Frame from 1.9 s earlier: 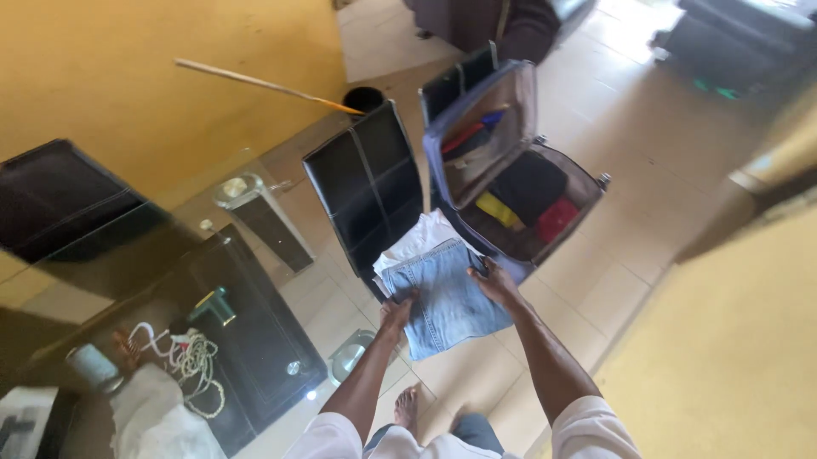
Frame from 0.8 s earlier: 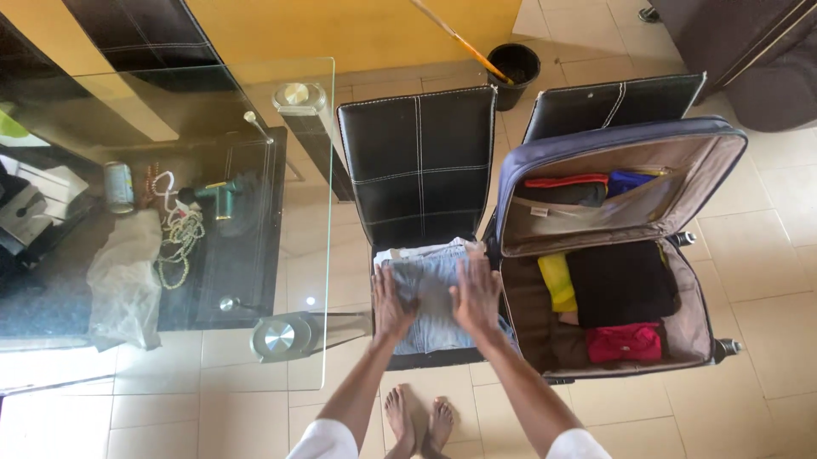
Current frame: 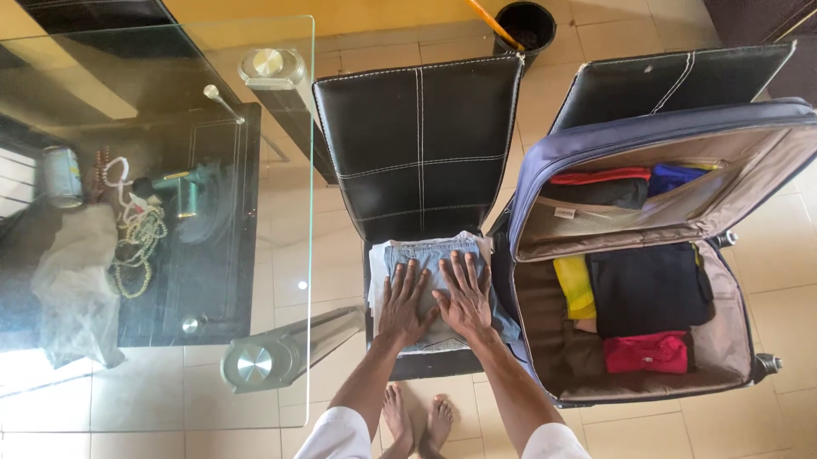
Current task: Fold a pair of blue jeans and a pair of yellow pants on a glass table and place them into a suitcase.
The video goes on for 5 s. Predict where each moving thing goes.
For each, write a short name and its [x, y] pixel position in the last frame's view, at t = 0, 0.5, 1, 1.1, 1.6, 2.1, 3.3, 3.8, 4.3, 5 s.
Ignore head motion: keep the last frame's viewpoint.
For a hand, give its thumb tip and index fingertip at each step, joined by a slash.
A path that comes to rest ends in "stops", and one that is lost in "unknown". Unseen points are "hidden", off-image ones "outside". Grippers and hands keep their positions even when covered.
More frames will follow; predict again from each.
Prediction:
left hand: [438, 308]/[423, 268] [435, 314]/[421, 269] [348, 331]/[345, 310] [305, 342]/[296, 320] outside outside outside outside outside outside
right hand: [434, 292]/[442, 260] [430, 293]/[439, 263] [372, 308]/[382, 275] [331, 316]/[338, 280] outside outside outside outside outside outside

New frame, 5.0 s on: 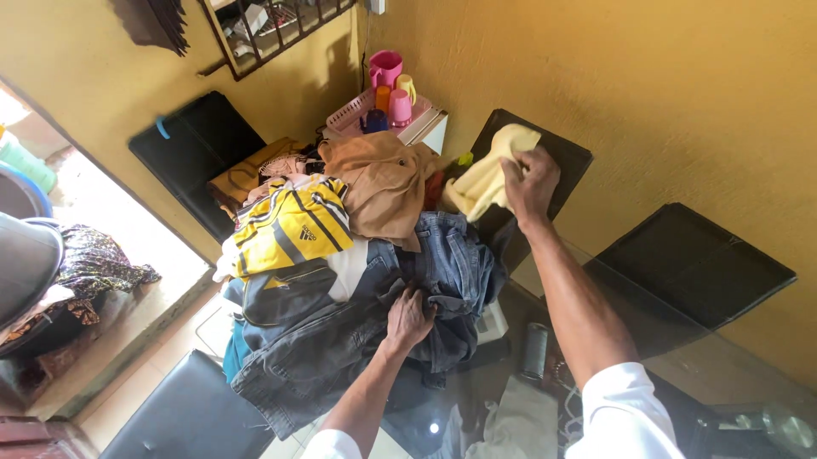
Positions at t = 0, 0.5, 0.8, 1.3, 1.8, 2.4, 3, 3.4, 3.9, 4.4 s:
pale yellow pants: [490, 173] [574, 141] [716, 204] [582, 376] [542, 390] outside outside outside outside outside
left hand: [434, 307]/[423, 293] [466, 293]/[455, 287] [490, 225]/[518, 223] [554, 398]/[586, 373] [521, 329]/[550, 337] outside/[516, 449] outside outside outside outside
right hand: [504, 161]/[515, 164] [659, 85]/[653, 91] outside [546, 376]/[563, 325] [606, 383]/[546, 377] outside/[567, 458] outside outside outside outside

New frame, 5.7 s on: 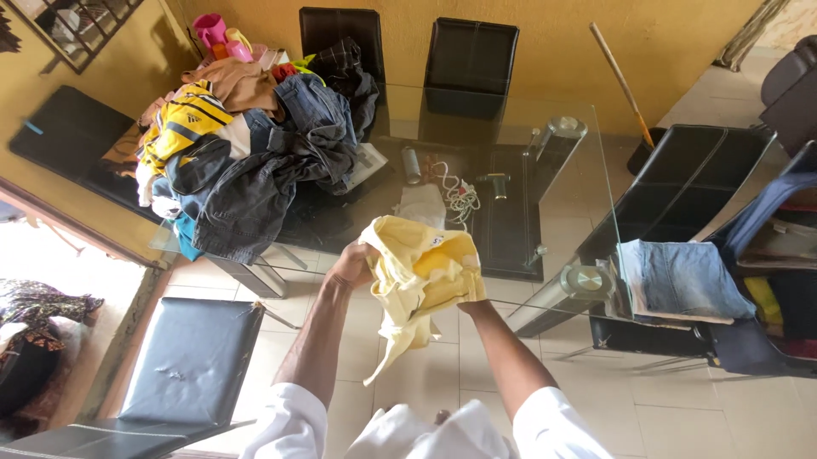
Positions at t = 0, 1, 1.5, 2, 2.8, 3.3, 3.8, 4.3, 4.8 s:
pale yellow pants: [419, 274] [443, 251] [458, 233] [467, 211] [452, 206] [457, 196] [452, 200] stops
left hand: [377, 247]/[396, 225] [378, 216]/[381, 208] [392, 167]/[395, 155] [425, 101]/[418, 94] [417, 97]/[412, 100] [427, 97]/[415, 84] [447, 169]/[438, 150] [441, 231]/[433, 206] [439, 279]/[427, 250]
right hand: [440, 269]/[440, 251] [505, 230]/[511, 223] [540, 166]/[541, 163] [555, 92]/[559, 90] [503, 92]/[506, 97] [500, 88]/[514, 82] [475, 162]/[488, 144] [477, 221]/[491, 203] [478, 267]/[494, 245]

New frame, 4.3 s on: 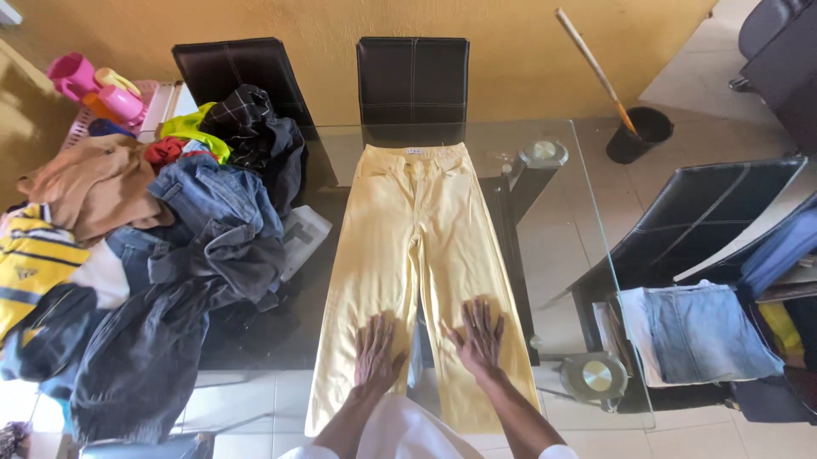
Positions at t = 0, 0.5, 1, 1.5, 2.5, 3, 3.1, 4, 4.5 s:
pale yellow pants: [419, 261] [419, 261] [419, 261] [419, 261] [403, 282] [386, 283] [379, 283] [385, 282] [371, 278]
left hand: [407, 352]/[392, 318] [412, 424]/[391, 385] [413, 444]/[400, 403] [445, 409]/[431, 373] [509, 339]/[495, 333] [458, 341]/[448, 332] [438, 348]/[430, 341] [325, 378]/[325, 364] [358, 377]/[337, 375]
right hand: [450, 327]/[465, 300] [459, 395]/[475, 363] [466, 429]/[475, 397] [479, 361]/[488, 341] [474, 247]/[481, 247] [442, 203]/[440, 195] [423, 201]/[422, 198] [375, 303]/[382, 303] [380, 421]/[382, 411]

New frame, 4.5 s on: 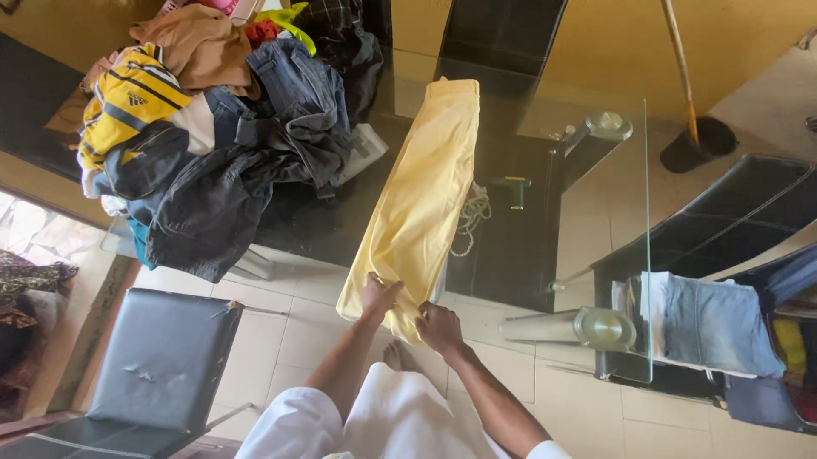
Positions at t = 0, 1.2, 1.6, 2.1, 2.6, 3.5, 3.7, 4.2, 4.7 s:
pale yellow pants: [421, 210] [419, 223] [423, 216] [433, 229] [433, 215] [436, 211] [436, 211] [433, 207] [430, 207]
left hand: [403, 283]/[383, 279] [357, 305]/[356, 300] [350, 300]/[350, 297] [370, 324]/[373, 313] [380, 254]/[381, 249] [425, 144]/[426, 146] [429, 136]/[427, 135] [417, 130]/[412, 114] [413, 208]/[408, 181]
right hand: [420, 319]/[421, 313] [411, 327]/[423, 327] [421, 329]/[434, 333] [432, 342]/[441, 353] [467, 254]/[470, 255] [473, 192]/[476, 199] [475, 196]/[477, 197] [481, 194]/[482, 194] [439, 229]/[456, 209]

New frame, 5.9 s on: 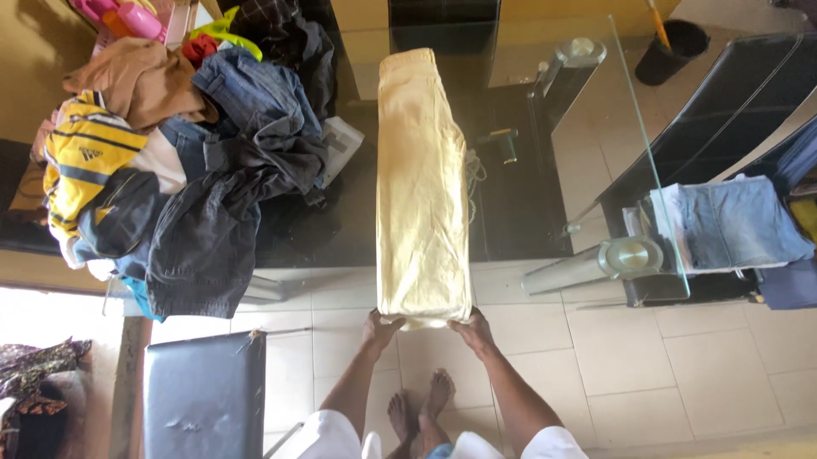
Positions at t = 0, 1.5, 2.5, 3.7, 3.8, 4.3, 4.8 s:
pale yellow pants: [423, 191] [410, 232] [412, 157] [413, 141] [413, 141] [413, 141] [418, 150]
left hand: [404, 322]/[389, 309] [379, 329]/[390, 314] [370, 100]/[375, 108] [408, 108]/[401, 82] [408, 112]/[400, 86] [398, 160]/[386, 133] [397, 208]/[377, 200]
right hand: [447, 323]/[452, 311] [474, 329]/[471, 309] [441, 86]/[443, 91] [414, 98]/[421, 72] [414, 100]/[423, 76] [425, 148]/[439, 120] [450, 191]/[458, 197]

